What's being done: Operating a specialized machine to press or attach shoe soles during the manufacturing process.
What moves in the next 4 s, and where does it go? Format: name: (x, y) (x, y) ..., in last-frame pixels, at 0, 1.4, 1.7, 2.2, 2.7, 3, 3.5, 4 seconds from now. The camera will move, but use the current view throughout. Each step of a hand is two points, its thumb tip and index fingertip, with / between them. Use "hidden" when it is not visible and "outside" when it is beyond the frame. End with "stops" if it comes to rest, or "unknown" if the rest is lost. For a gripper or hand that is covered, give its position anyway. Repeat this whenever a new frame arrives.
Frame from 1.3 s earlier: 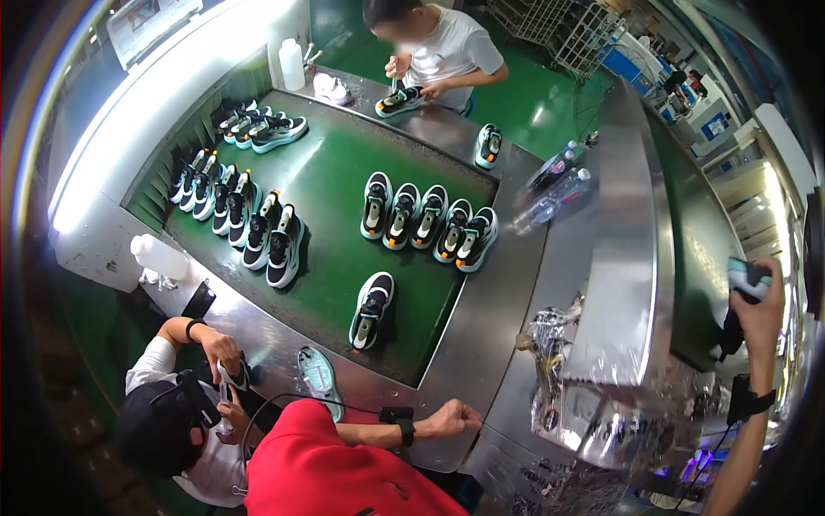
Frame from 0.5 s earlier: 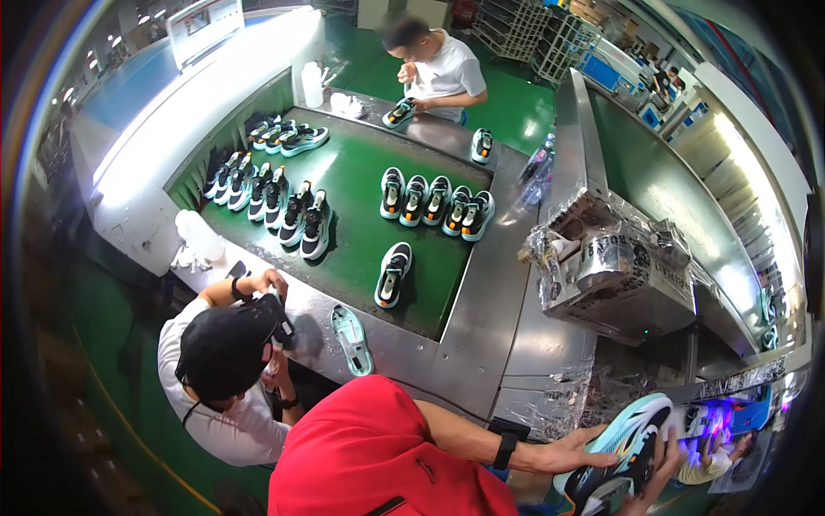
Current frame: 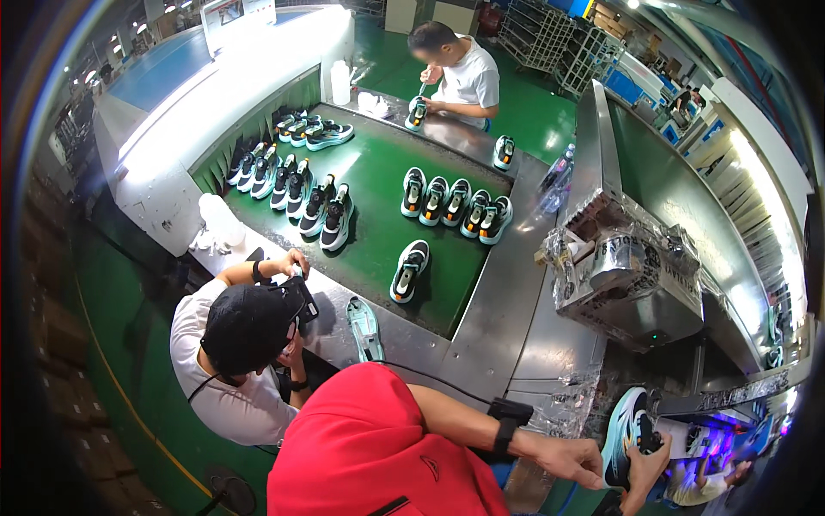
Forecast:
black and turquoise sneaker: (630, 439) (622, 483) outside hidden hidden outside outside outside
left hand: (593, 489)/(592, 485) outside outside outside outside outside outside outside
right hand: (636, 452)/(657, 435) (596, 502)/(625, 500) outside unknown

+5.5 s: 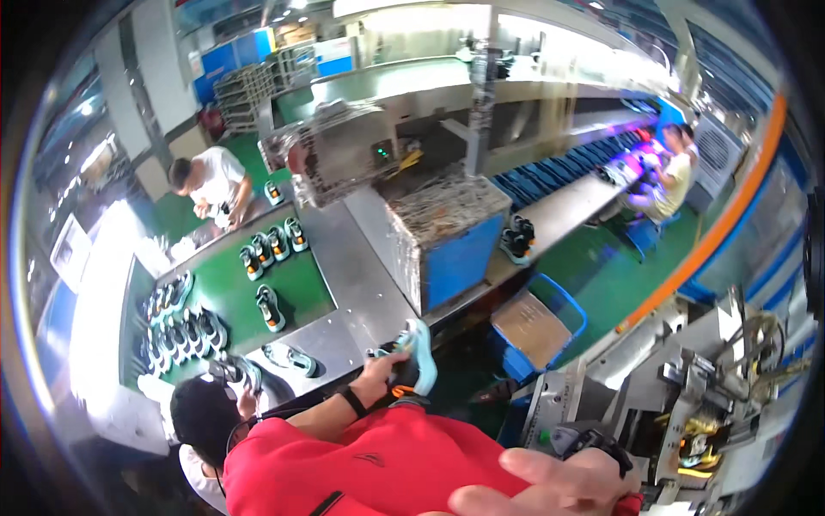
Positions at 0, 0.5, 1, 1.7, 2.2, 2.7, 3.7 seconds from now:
black and turquoise sneaker: (410, 359) (307, 310) (285, 303) hidden hidden hidden hidden
black and turquoise sneaker: hidden (465, 68) (465, 68) (451, 75) (455, 57) (620, 338) outside
black sneaker with pale gradient sole: hidden hidden hidden hidden hidden (711, 418) (686, 456)
left hand: (404, 355)/(404, 355) (305, 310)/(300, 318) (293, 312)/(279, 316) (289, 334)/(274, 329) (389, 241)/(412, 250) (610, 328)/(624, 336) (669, 444)/(666, 445)
right hand: outside/(418, 515) (347, 231)/(322, 204) (442, 59)/(436, 51) (440, 77)/(425, 68) (448, 18)/(466, 14) (670, 368)/(672, 355) unknown

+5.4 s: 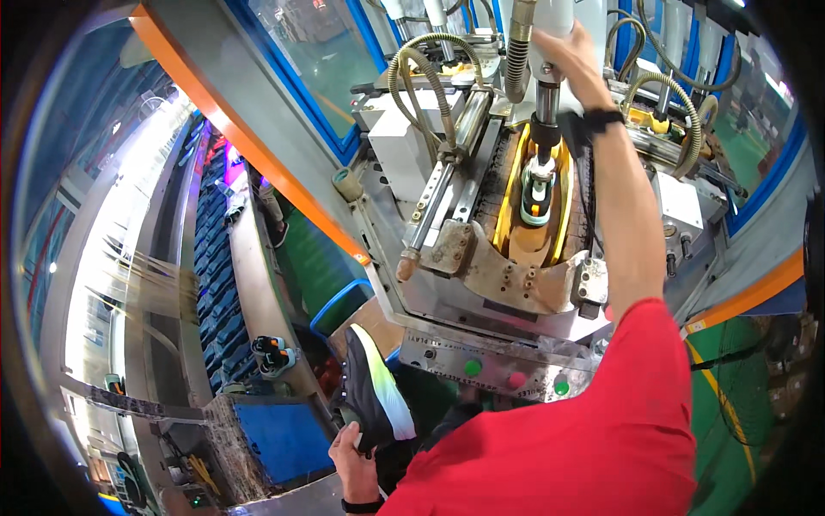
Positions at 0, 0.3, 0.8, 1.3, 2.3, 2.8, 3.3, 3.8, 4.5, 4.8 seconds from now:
black sneaker with pale gradient sole: (374, 390) (378, 398) (367, 462) outside outside stops
black and turquoise sneaker: hidden hidden hidden (135, 489) (139, 480) (121, 477) (275, 419) (627, 303) (628, 209) (539, 198)
black and turquoise sneaker: hidden hidden hidden hidden hidden hidden (535, 197) (535, 197) (524, 229) (401, 303)
left hand: (350, 426)/(357, 424) (361, 434)/(365, 433) (372, 489)/(372, 480) outside outside outside/(269, 514) (275, 449)/(285, 410) (538, 242)/(526, 242) (499, 235)/(502, 239) (369, 339)/(373, 324)

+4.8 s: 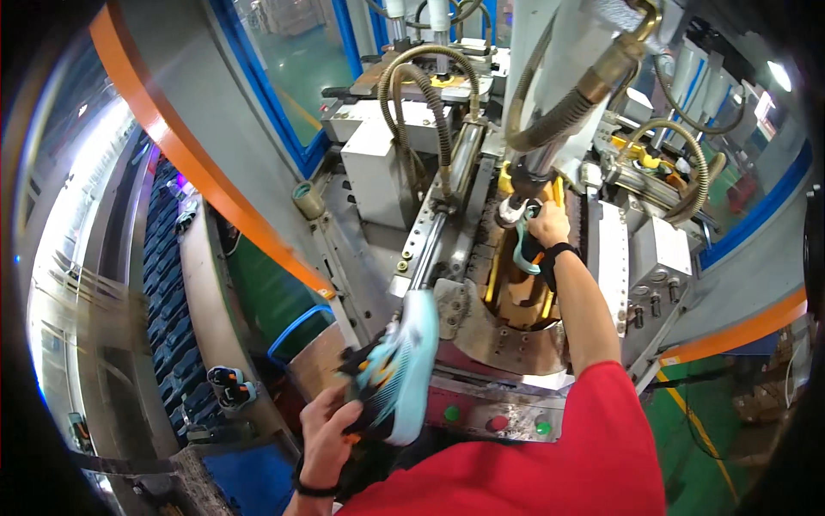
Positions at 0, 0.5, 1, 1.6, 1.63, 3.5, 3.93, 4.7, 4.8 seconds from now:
black and turquoise sneaker: (393, 370) (331, 442) (365, 454) (378, 484) (373, 492) outside stops
black and turquoise sneaker: hidden hidden hidden hidden hidden hidden hidden (635, 400) (655, 402)
left hand: (357, 407)/(358, 387) (315, 471)/(319, 463) (350, 484)/(349, 476) (369, 510)/(365, 501) (369, 512)/(365, 503) outside outside (521, 281)/(505, 280) (528, 255)/(506, 257)
right hand: (530, 222)/(545, 213) (457, 346)/(458, 333) (425, 397)/(427, 390) (437, 389)/(434, 381) (438, 386)/(435, 378) unknown

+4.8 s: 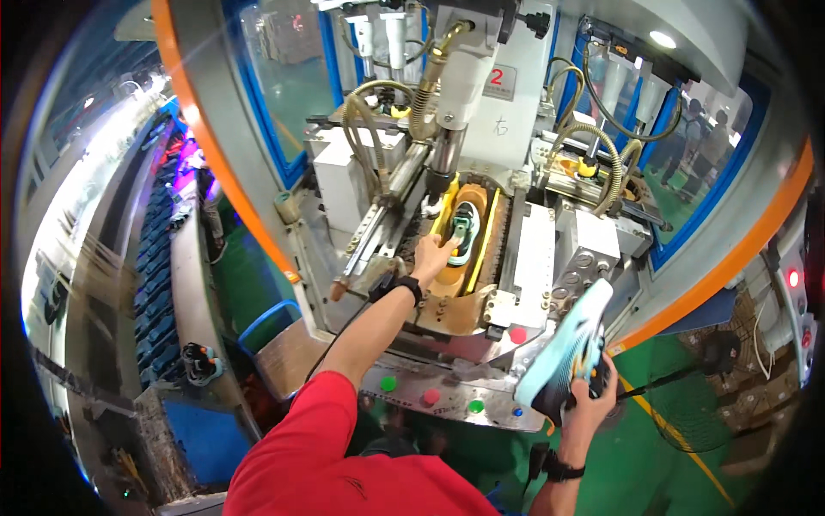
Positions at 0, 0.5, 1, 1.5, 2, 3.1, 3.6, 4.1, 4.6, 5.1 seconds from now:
black and turquoise sneaker: (571, 355) (576, 248) (461, 238) (449, 221) (449, 221) hidden hidden hidden hidden hidden
black and turquoise sneaker: (462, 232) (452, 242) (289, 297) (271, 325) (269, 347) outside outside hidden hidden hidden
left hand: (454, 241)/(439, 246) (441, 245)/(442, 251) (271, 356)/(275, 349) (249, 374)/(255, 375) (262, 398)/(267, 398) (296, 512)/(301, 511) outside outside outside (124, 480)/(121, 435)
right hand: (578, 379)/(599, 354) (590, 257)/(603, 246) (468, 219)/(477, 213) (369, 361)/(369, 352) (423, 239)/(440, 222) unknown

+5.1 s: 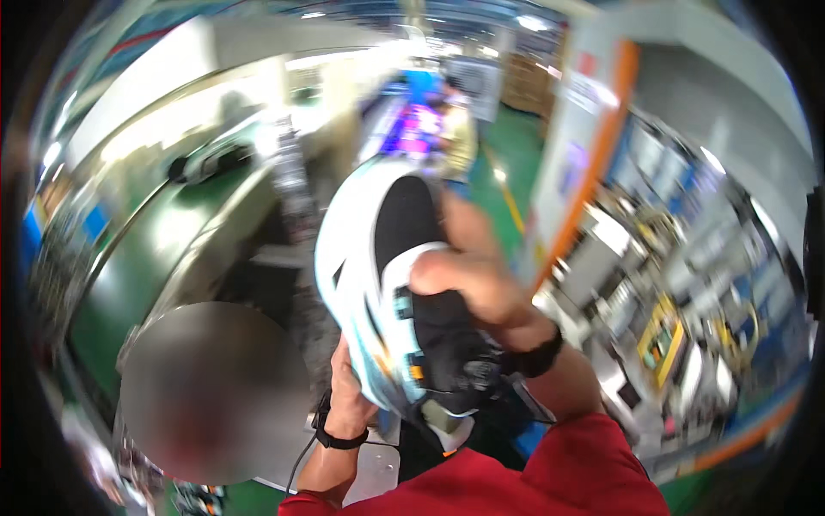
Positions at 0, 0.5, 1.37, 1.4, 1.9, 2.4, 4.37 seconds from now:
black and turquoise sneaker: hidden (687, 341) (661, 344) (657, 342) (623, 330) (560, 336) (331, 501)
black and turquoise sneaker: (406, 290) (647, 364) (718, 417) (719, 406) (654, 346) (666, 329) hidden
left hand: (347, 372)/(372, 317) (641, 368)/(633, 345) (646, 342)/(642, 343) (646, 339)/(641, 343) (580, 347)/(577, 347) (519, 348)/(521, 351) (330, 507)/(332, 510)
right hand: (412, 269)/(388, 190) (644, 379)/(646, 369) (721, 423)/(730, 420) (724, 413)/(732, 411) (660, 336)/(668, 337) (624, 366)/(626, 360) (621, 226)/(620, 215)

